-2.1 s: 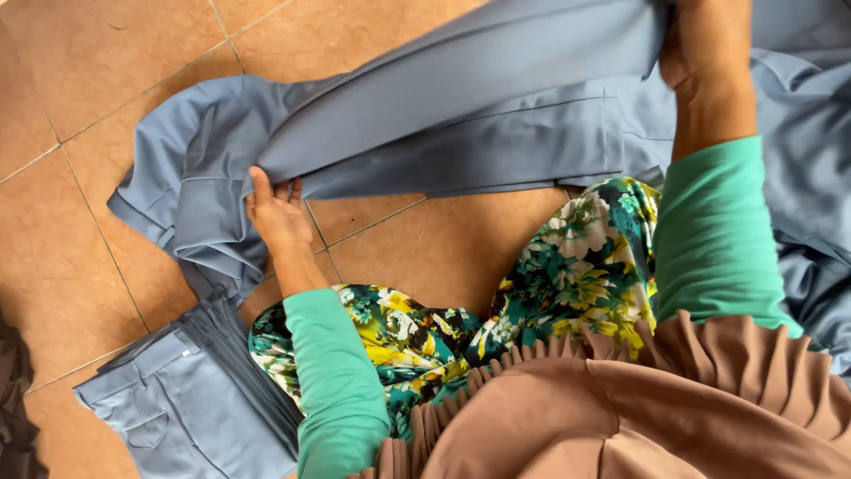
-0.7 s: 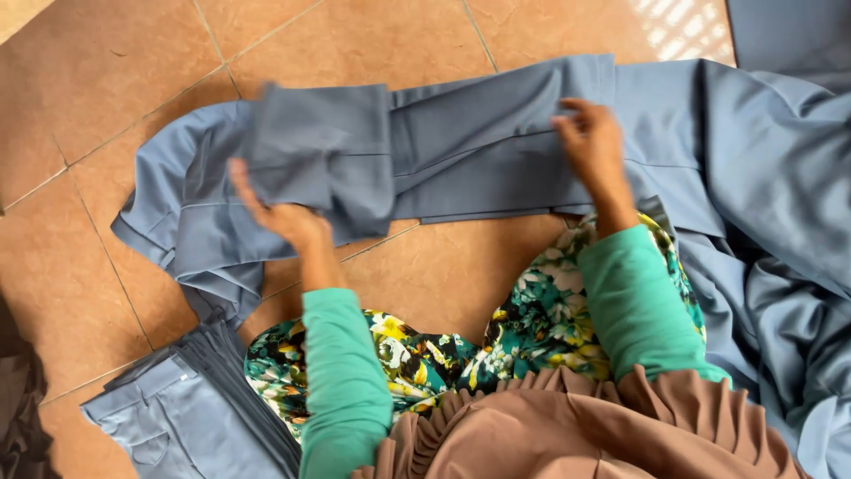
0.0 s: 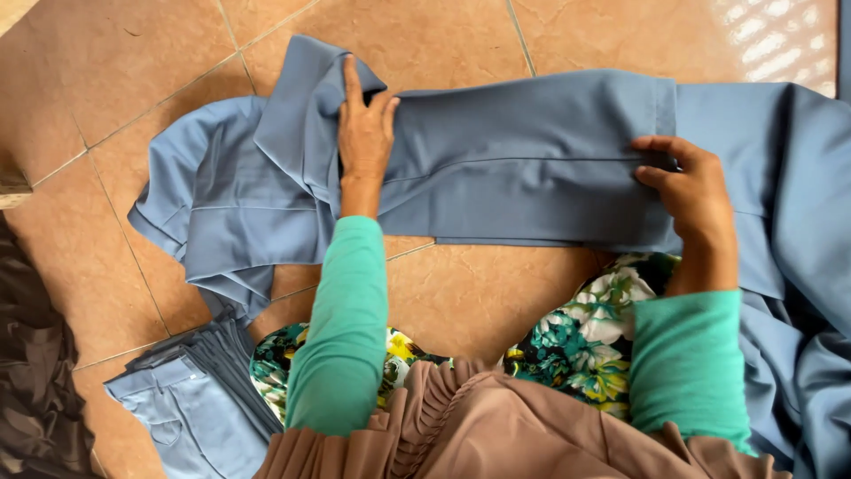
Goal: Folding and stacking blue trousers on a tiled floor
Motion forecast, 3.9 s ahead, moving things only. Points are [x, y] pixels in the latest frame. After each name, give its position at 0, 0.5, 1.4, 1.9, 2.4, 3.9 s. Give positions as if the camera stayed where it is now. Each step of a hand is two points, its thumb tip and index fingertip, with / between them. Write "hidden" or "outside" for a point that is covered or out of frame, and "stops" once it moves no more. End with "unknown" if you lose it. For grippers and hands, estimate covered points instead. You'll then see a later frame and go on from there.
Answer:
blue trousers: [392, 166] [417, 153] [411, 163] [419, 171] [425, 165] [453, 185]
left hand: [395, 100]/[394, 94] [398, 68]/[404, 19] [488, 234]/[489, 225] [334, 193]/[335, 194] [373, 206]/[375, 215] [458, 254]/[453, 253]
right hand: [643, 173]/[642, 140] [697, 184]/[692, 151] [693, 140]/[685, 121] [679, 188]/[729, 123] [692, 165]/[737, 156] outside

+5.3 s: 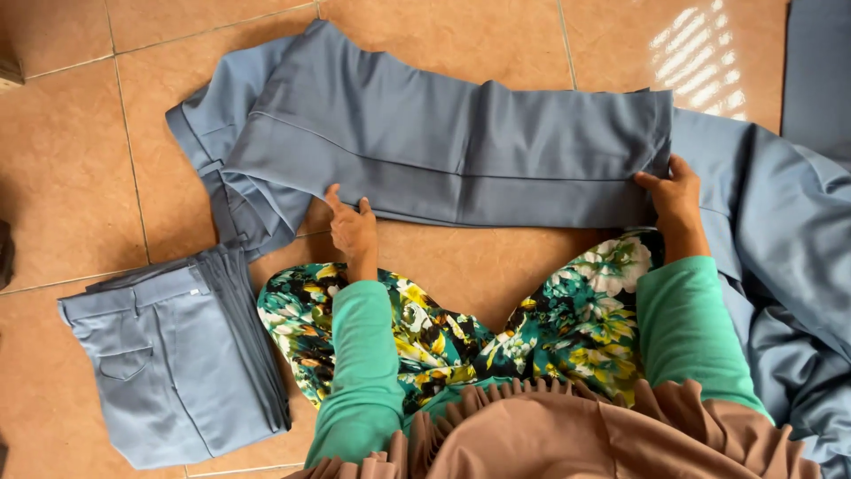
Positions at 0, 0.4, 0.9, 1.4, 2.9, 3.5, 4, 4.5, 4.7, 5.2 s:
blue trousers: [419, 146] [431, 143] [434, 140] [436, 144] [437, 156] [501, 158] [461, 162] [446, 162] [443, 165] [430, 195]
left hand: [362, 200]/[337, 189] [337, 180]/[308, 190] [319, 183]/[319, 190] [363, 196]/[327, 195] [428, 188]/[411, 161] [497, 203]/[494, 173] [375, 166]/[386, 167] [382, 212]/[348, 194] [391, 218]/[355, 211] [376, 231]/[385, 226]
right hand: [638, 174]/[651, 155] [659, 184]/[672, 175] [662, 179]/[672, 182] [662, 176]/[672, 170] [610, 171]/[630, 155] [678, 142]/[677, 120] [431, 202]/[428, 165] [478, 270]/[480, 215] [488, 265]/[486, 209] [499, 272]/[484, 212]

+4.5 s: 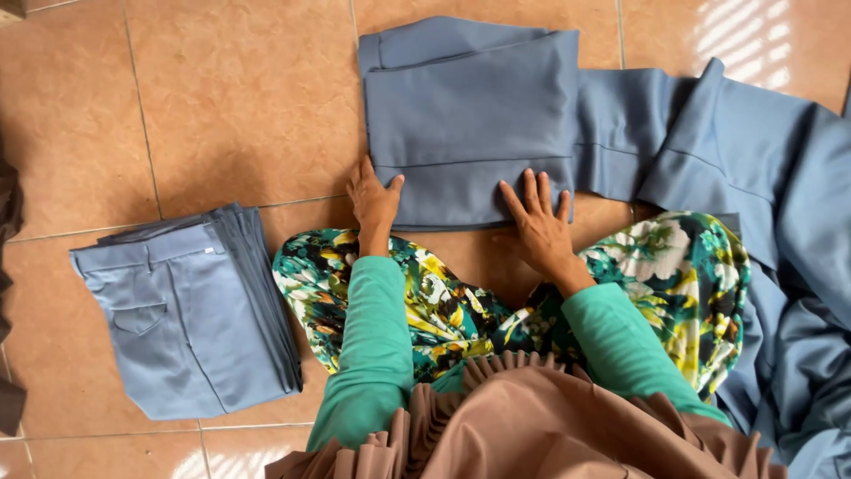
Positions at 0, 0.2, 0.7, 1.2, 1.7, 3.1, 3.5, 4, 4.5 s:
blue trousers: [471, 126] [468, 130] [455, 164] [453, 133] [460, 127] [467, 138] [445, 157] [338, 193] [148, 349]
left hand: [399, 177]/[364, 156] [408, 183]/[370, 174] [398, 196]/[405, 191] [457, 110]/[454, 72] [383, 190]/[366, 172] [491, 217]/[485, 229] [449, 225]/[429, 220] [292, 250]/[275, 228] [212, 421]/[202, 414]
right hand: [497, 242]/[504, 185] [506, 238]/[510, 179] [518, 246]/[508, 181] [512, 217]/[511, 194] [522, 230]/[537, 225] [531, 234]/[562, 194] [547, 159]/[541, 162] [441, 81]/[450, 57] [217, 263]/[218, 219]

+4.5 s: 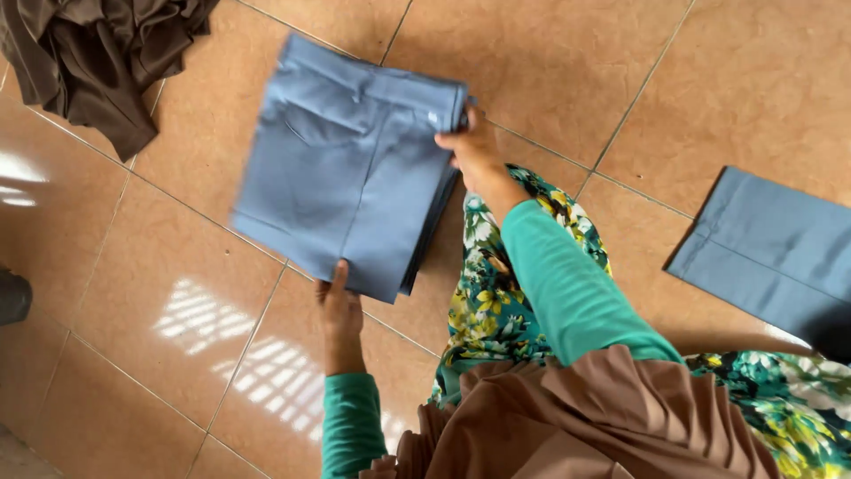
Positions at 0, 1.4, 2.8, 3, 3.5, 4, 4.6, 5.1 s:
blue trousers: [352, 166] [373, 171] stops
blue trousers: [791, 259] [791, 259] outside outside outside outside outside outside
left hand: [342, 262]/[331, 250] [539, 153]/[521, 115] outside outside outside outside/[778, 184] [840, 249]/[804, 179] [743, 231]/[716, 230]
right hand: [438, 134]/[459, 96] [554, 155]/[575, 124] outside outside outside outside outside outside

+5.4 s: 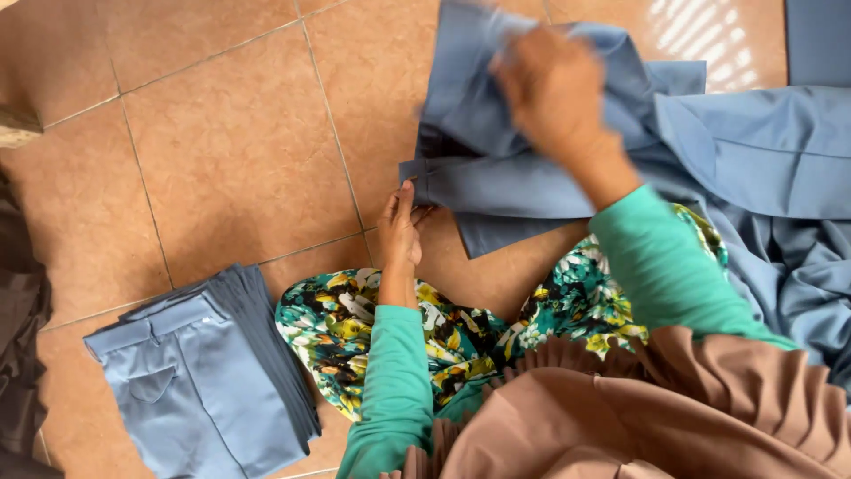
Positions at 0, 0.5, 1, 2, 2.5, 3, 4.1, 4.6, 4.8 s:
blue trousers: [618, 140] [572, 145] [565, 147] [604, 144] [593, 127] [563, 121] [484, 154] [454, 168] [416, 156]
left hand: [408, 184]/[418, 188] [406, 202]/[414, 209] [404, 216]/[416, 215] [433, 189]/[445, 193] [346, 129]/[375, 122] [315, 149]/[348, 142] [386, 195]/[418, 198] [345, 188]/[354, 184] [261, 191]/[265, 179]
right hand: [493, 72]/[507, 62] [479, 197]/[469, 175] [466, 180]/[463, 166] [476, 216]/[469, 203] [538, 198]/[534, 176] [533, 162]/[534, 145] [466, 208]/[450, 198] [449, 238]/[448, 235] [476, 171]/[475, 165]

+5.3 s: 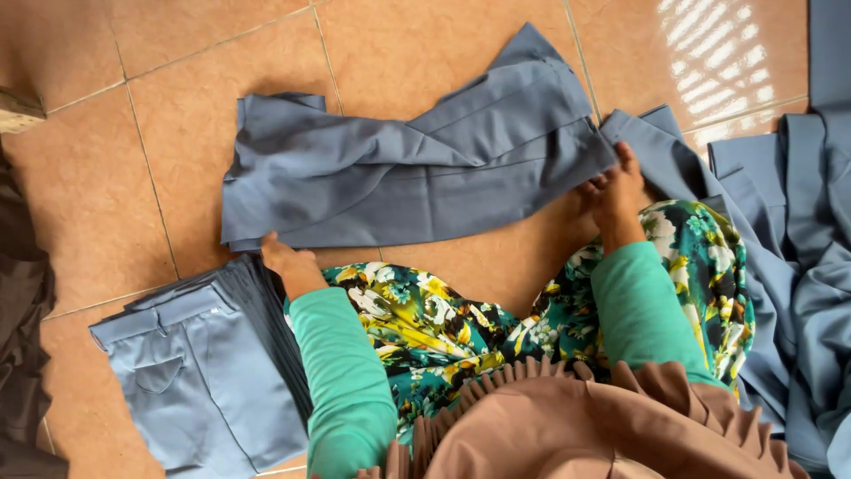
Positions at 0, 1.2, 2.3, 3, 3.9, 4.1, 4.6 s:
blue trousers: [419, 173] [431, 158] [426, 167] [483, 152] [474, 156] [478, 158] [485, 151]
left hand: [263, 220]/[263, 239] [275, 200]/[273, 189] [346, 223]/[295, 231] [465, 183]/[453, 161] [442, 147]/[474, 149] [471, 177]/[452, 159] [481, 200]/[472, 173]
right hand: [607, 152]/[622, 144] [599, 64]/[602, 52] [585, 155]/[624, 121] [679, 90]/[696, 62] [536, 133]/[531, 104] [612, 129]/[623, 101] [661, 124]/[669, 92]

